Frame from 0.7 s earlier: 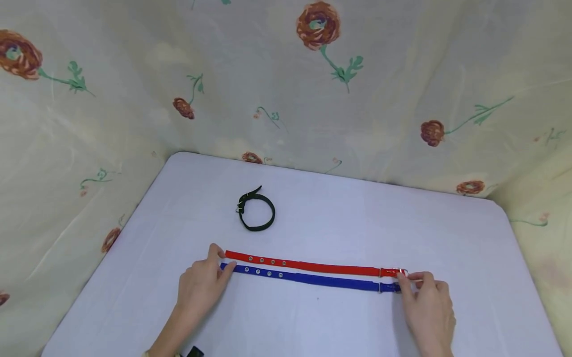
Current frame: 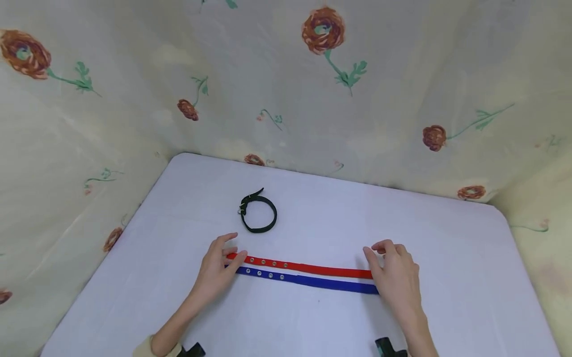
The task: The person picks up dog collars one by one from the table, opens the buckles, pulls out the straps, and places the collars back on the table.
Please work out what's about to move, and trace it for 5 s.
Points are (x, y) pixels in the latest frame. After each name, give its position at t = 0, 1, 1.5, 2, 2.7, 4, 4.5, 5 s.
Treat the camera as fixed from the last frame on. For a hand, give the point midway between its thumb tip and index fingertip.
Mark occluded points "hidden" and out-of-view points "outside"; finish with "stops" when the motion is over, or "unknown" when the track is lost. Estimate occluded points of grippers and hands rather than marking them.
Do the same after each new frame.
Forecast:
black dog collar: (258, 213) (258, 213) (258, 213) (258, 213) (258, 215) (267, 232) (273, 241) (280, 254)
left hand: (256, 238) (252, 222) (254, 217) (257, 215) (258, 217) (262, 232) (269, 240) (276, 249)
right hand: (374, 245) (311, 213) (289, 209) (282, 209) (282, 209) (291, 223) (297, 234) (304, 245)

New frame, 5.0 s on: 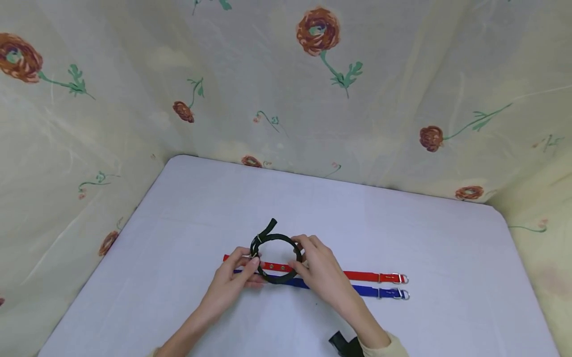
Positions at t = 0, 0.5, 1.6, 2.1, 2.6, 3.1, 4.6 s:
black dog collar: (277, 257) (281, 268) (286, 285) (291, 295) (293, 301) (294, 306) (303, 304)
left hand: (273, 252) (276, 254) (281, 264) (291, 272) (295, 280) (300, 284) (292, 273)
right hand: (301, 247) (305, 258) (304, 273) (302, 277) (301, 275) (298, 282) (306, 277)

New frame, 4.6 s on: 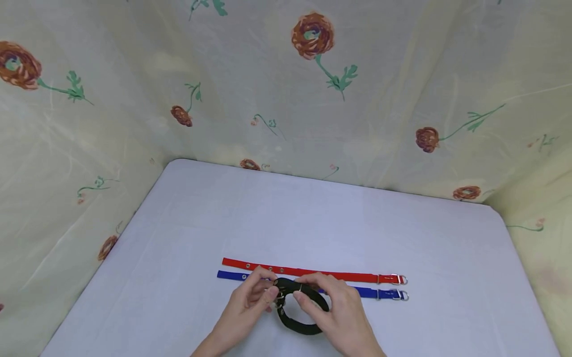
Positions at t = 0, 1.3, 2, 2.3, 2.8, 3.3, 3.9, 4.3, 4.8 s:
black dog collar: (301, 305) (299, 306) (306, 307) (309, 304) (308, 307) (305, 306) (293, 300) stops
left hand: (290, 275) (294, 279) (287, 273) (286, 273) (286, 269) (297, 277) (298, 279) (303, 286) (306, 290)

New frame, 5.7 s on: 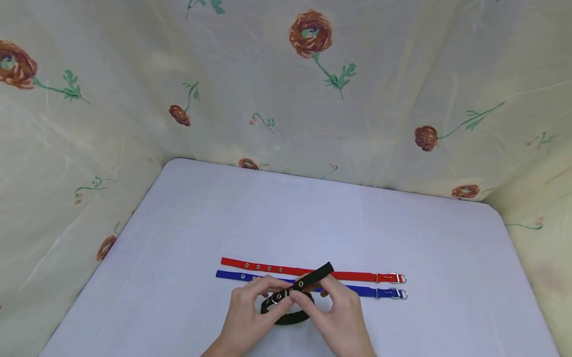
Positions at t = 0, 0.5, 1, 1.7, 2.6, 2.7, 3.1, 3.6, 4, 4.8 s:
black dog collar: (290, 299) (288, 308) (293, 313) (296, 319) (296, 321) (296, 321) (292, 320) (294, 319) (298, 315) (299, 312)
right hand: (304, 278) (303, 279) (305, 286) (303, 289) (308, 291) (308, 291) (302, 292) (303, 290) (309, 286) (313, 282)

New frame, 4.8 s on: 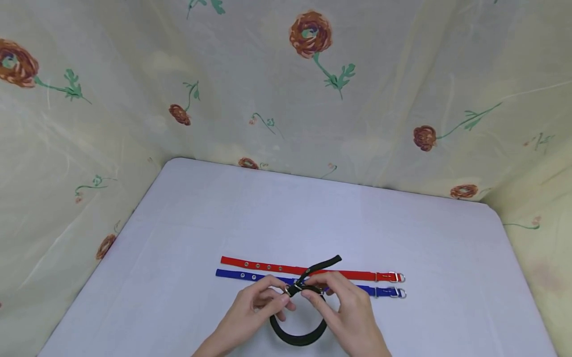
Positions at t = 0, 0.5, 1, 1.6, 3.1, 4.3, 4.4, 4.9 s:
left hand: (301, 284) (300, 284) (298, 283) (301, 285) (299, 284) (298, 286) (296, 284) (266, 261)
right hand: (313, 281) (317, 276) (329, 269) (312, 281) (313, 280) (324, 273) (332, 269) (362, 264)

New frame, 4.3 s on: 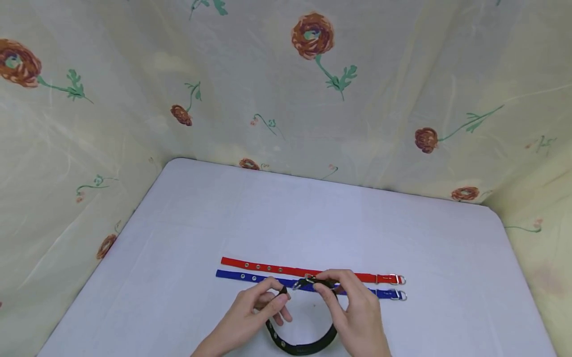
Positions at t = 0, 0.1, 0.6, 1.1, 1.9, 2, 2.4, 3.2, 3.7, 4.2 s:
black dog collar: (303, 319) (305, 320) (307, 312) (307, 283) (306, 263) (307, 262) (305, 259) (308, 256) stops
left hand: (299, 287) (297, 286) (266, 262) (235, 244) (241, 244) (242, 245) (244, 246) (249, 242) stops
right hand: (325, 274) (333, 270) (362, 266) (400, 259) (397, 256) (397, 254) (393, 253) (397, 255) stops

